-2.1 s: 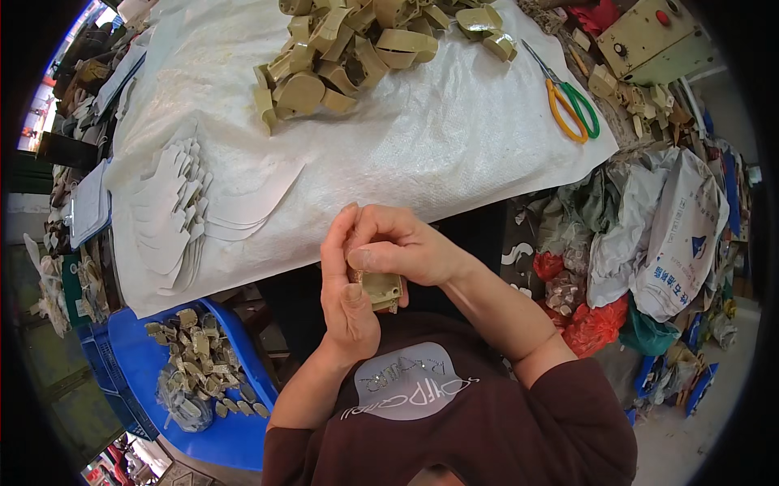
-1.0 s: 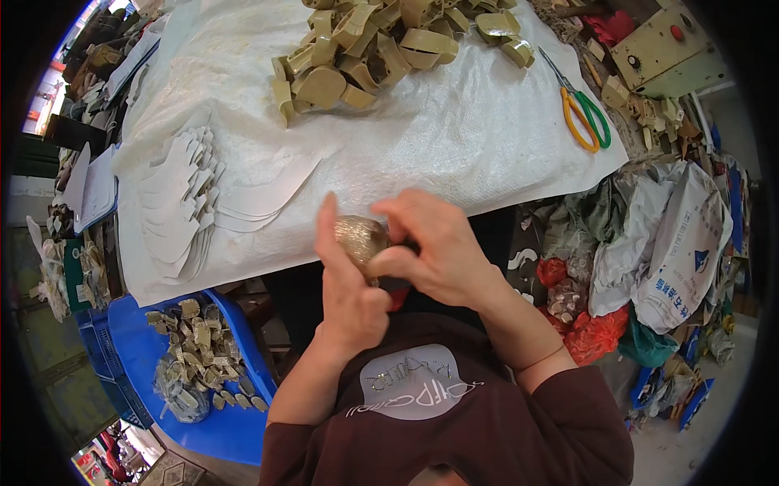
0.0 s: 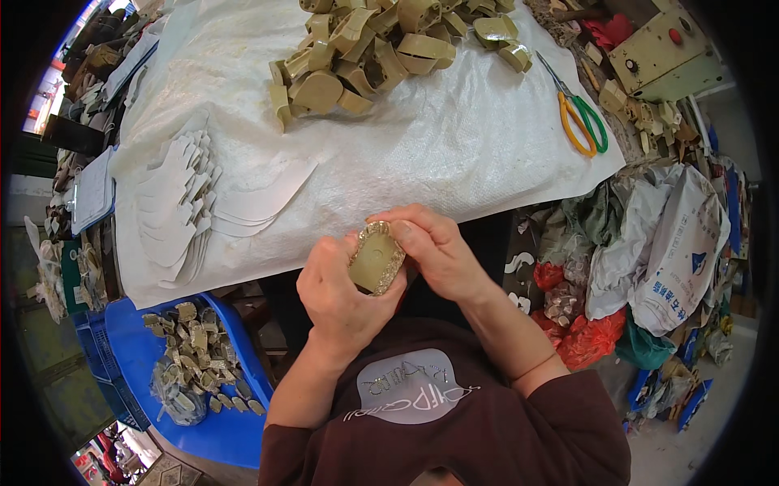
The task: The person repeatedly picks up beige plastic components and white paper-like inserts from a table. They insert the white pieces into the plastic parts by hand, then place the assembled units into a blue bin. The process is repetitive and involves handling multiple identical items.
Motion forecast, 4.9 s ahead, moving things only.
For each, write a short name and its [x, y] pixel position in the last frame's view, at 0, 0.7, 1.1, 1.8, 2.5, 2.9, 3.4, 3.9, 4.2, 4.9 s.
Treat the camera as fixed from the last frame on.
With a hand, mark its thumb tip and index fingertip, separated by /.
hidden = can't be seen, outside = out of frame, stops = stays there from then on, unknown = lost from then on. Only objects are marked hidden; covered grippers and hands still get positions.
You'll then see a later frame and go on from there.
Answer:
beige plastic heel with gold wrap: [376, 259] [307, 261] [170, 354] hidden hidden hidden hidden hidden hidden hidden
curved white strip: [268, 202] [268, 202] [268, 202] [283, 189] [314, 221] [327, 208] [368, 102] [415, 116] [399, 114] [380, 107]
beige plastic heel: hidden hidden hidden hidden hidden hidden hidden [445, 136] [472, 120] [432, 180]
beige plastic heel: hidden hidden hidden hidden hidden [421, 70] [408, 133] [399, 134] stops
left hand: [391, 256]/[360, 236] [322, 262]/[285, 243] [180, 354]/[155, 352] [259, 249]/[256, 224] [289, 255]/[299, 219] [322, 209]/[355, 186] [360, 99]/[384, 73] [417, 114]/[427, 92] [404, 116]/[417, 84] [369, 105]/[418, 129]
right hand: [394, 226]/[373, 226] [353, 240]/[344, 220] [312, 205]/[302, 189] [341, 156]/[340, 153] [367, 227]/[363, 224] [410, 70]/[432, 60] [439, 148]/[433, 127] [441, 135]/[444, 119] [467, 129]/[481, 103] [428, 205]/[443, 168]

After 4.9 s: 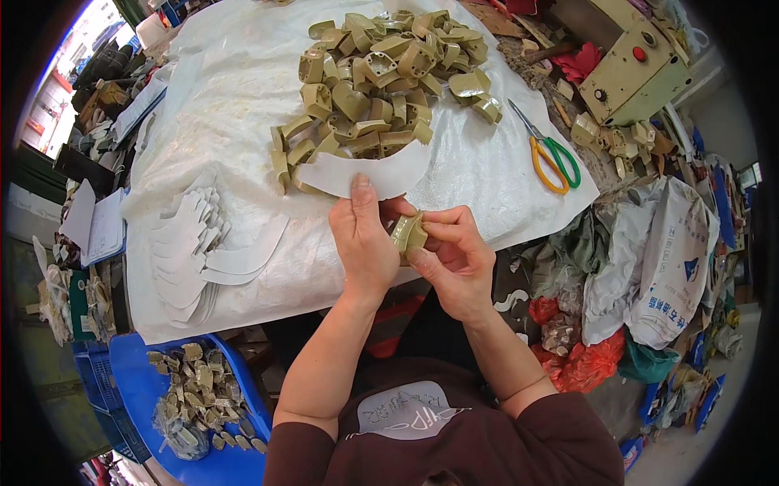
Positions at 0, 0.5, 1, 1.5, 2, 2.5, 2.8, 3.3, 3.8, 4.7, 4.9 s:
curved white strip: [365, 177] [353, 182] [346, 176] [333, 205] [294, 238] [315, 293] [311, 301] [314, 308] [337, 300] [345, 302] [326, 268]
beige plastic heel: [411, 236] [407, 234] [410, 243] [439, 207] [448, 188] [359, 314] [353, 319] [350, 308] [355, 295] [358, 312] [324, 294]
beige plastic heel: [399, 233] [392, 236] [383, 239] [344, 233] [311, 181] [327, 213] stops
left hand: [356, 176]/[398, 193] [337, 184]/[387, 196] [323, 178]/[375, 189] [328, 205]/[335, 200] [282, 234]/[303, 204] [307, 296]/[330, 272] [313, 312]/[337, 285] [308, 314]/[326, 281] [332, 310]/[333, 291] [364, 313]/[354, 315] [331, 310]/[320, 312]
right hand: [410, 258]/[420, 226] [401, 241]/[410, 193] [428, 231]/[394, 198] [431, 220]/[423, 182] [458, 194]/[456, 168] [364, 309]/[362, 295] [360, 309]/[355, 307] [361, 301]/[352, 296] [390, 309]/[359, 300] [373, 324]/[357, 314] [361, 331]/[350, 308]

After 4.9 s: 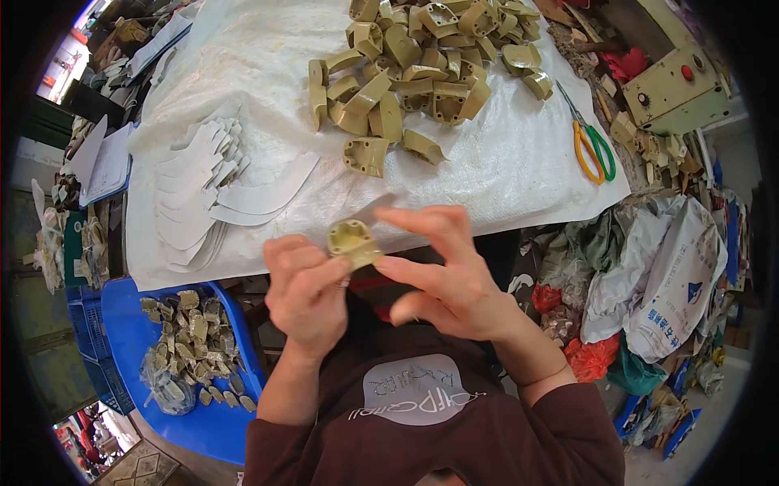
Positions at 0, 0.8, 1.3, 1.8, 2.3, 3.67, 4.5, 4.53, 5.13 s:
beige plastic heel: [354, 244] [395, 267] [401, 281] [386, 263] [392, 262] [413, 297] [372, 254] [371, 254] [384, 274]
left hand: [358, 264]/[348, 264] [392, 292]/[393, 289] [395, 292]/[382, 299] [383, 276]/[371, 271] [398, 270]/[386, 263] [380, 281]/[384, 213] [336, 250]/[341, 197] [358, 255]/[340, 197] [382, 284]/[374, 240]
right hand: [393, 290]/[388, 261] [432, 261]/[402, 251] [418, 293]/[397, 237] [428, 274]/[410, 209] [399, 262]/[407, 249] [392, 267]/[385, 266] [423, 243]/[410, 193] [410, 249]/[405, 200] [398, 242]/[391, 247]

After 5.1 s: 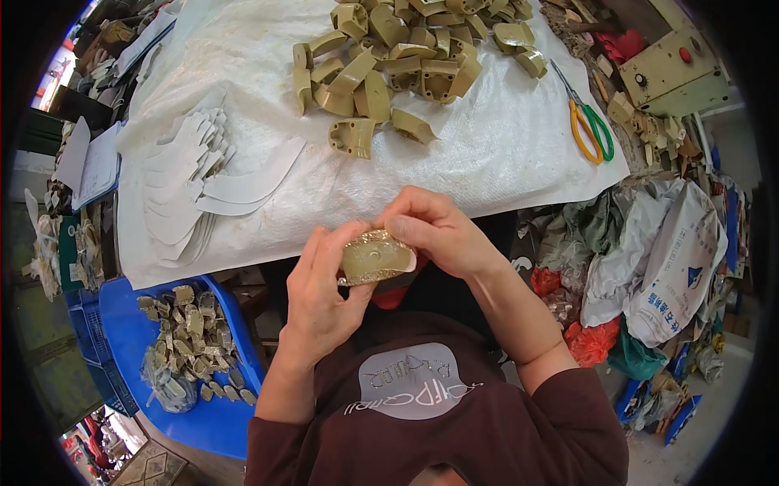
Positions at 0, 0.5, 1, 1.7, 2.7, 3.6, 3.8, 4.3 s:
beige plastic heel: [375, 259] [382, 253] [372, 240] [167, 334] hidden hidden hidden hidden
curved white strip: [257, 186] [257, 186] [257, 186] [257, 186] [251, 176] [312, 222] [355, 199] [334, 185]
beige plastic heel: [411, 126] [411, 126] [411, 126] [411, 126] [411, 126] [411, 126] [410, 125] [459, 155]
left hand: [374, 270]/[363, 224] [395, 258]/[364, 235] [387, 239]/[355, 236] [179, 334]/[151, 329] [269, 241]/[254, 214] [315, 235]/[339, 209] [342, 203]/[374, 178] [329, 196]/[347, 166]
right hand: [388, 225]/[381, 231] [403, 221]/[377, 220] [385, 227]/[369, 201] [294, 203]/[285, 184] [294, 183]/[289, 177] [372, 226]/[365, 202] [423, 149]/[426, 112] [469, 180]/[461, 150]

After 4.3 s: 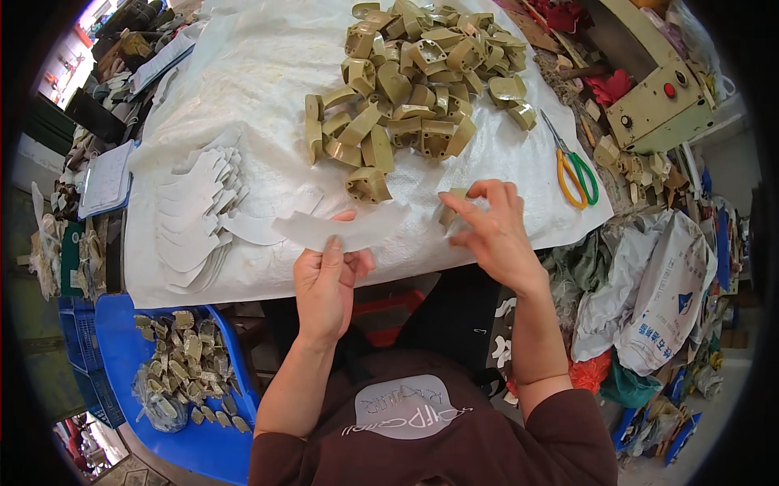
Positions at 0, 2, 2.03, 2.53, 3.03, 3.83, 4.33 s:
curved white strip: [341, 232] [361, 271] [362, 272] [368, 262] [376, 250] hidden hidden
beige plastic heel: [453, 207] [375, 270] [375, 270] [376, 301] [354, 289] [380, 281] [389, 301]
left hand: [335, 242]/[353, 215] [364, 287]/[364, 266] [363, 286]/[362, 265] [384, 296]/[373, 298] [353, 299]/[342, 304] [376, 300]/[375, 306] [381, 300]/[373, 305]
right hand: [462, 230]/[455, 203] [394, 277]/[383, 265] [393, 279]/[382, 268] [391, 305]/[375, 295] [399, 282]/[391, 264] [406, 281]/[382, 273] [388, 285]/[375, 248]

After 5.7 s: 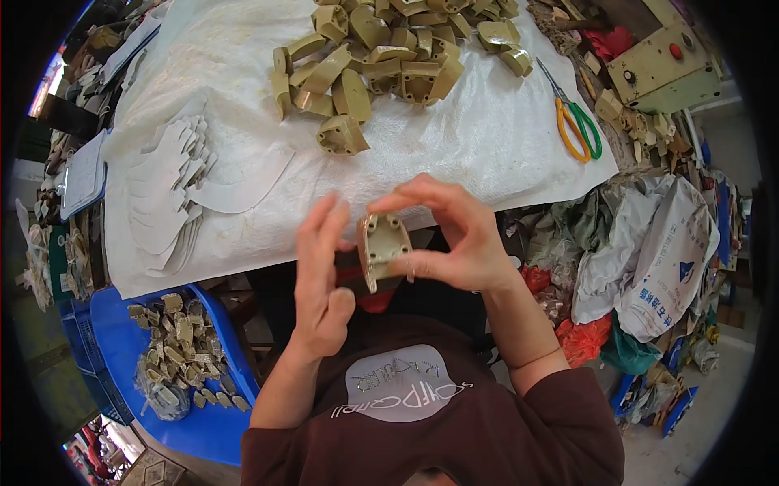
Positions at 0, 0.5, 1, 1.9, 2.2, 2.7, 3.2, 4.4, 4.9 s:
beige plastic heel: [385, 249] [379, 274] [346, 250] [366, 244] [374, 260] [375, 250] [364, 238] hidden hidden
curved white strip: [246, 192] [246, 192] [246, 192] [246, 192] [246, 192] [246, 192] [246, 192] [269, 218] [270, 198]
left hand: [357, 286]/[352, 215] [333, 269]/[349, 201] [328, 245]/[321, 199] [386, 269]/[349, 214] [371, 274]/[359, 228] [395, 253]/[357, 233] [377, 238]/[347, 230] [258, 230]/[292, 205] [239, 215]/[264, 179]
right hand: [390, 271]/[391, 195] [365, 243]/[351, 243] [373, 256]/[338, 224] [383, 230]/[372, 210] [384, 225]/[376, 230] [388, 213]/[369, 213] [371, 227]/[360, 200] [332, 221]/[305, 208] [361, 158]/[345, 138]

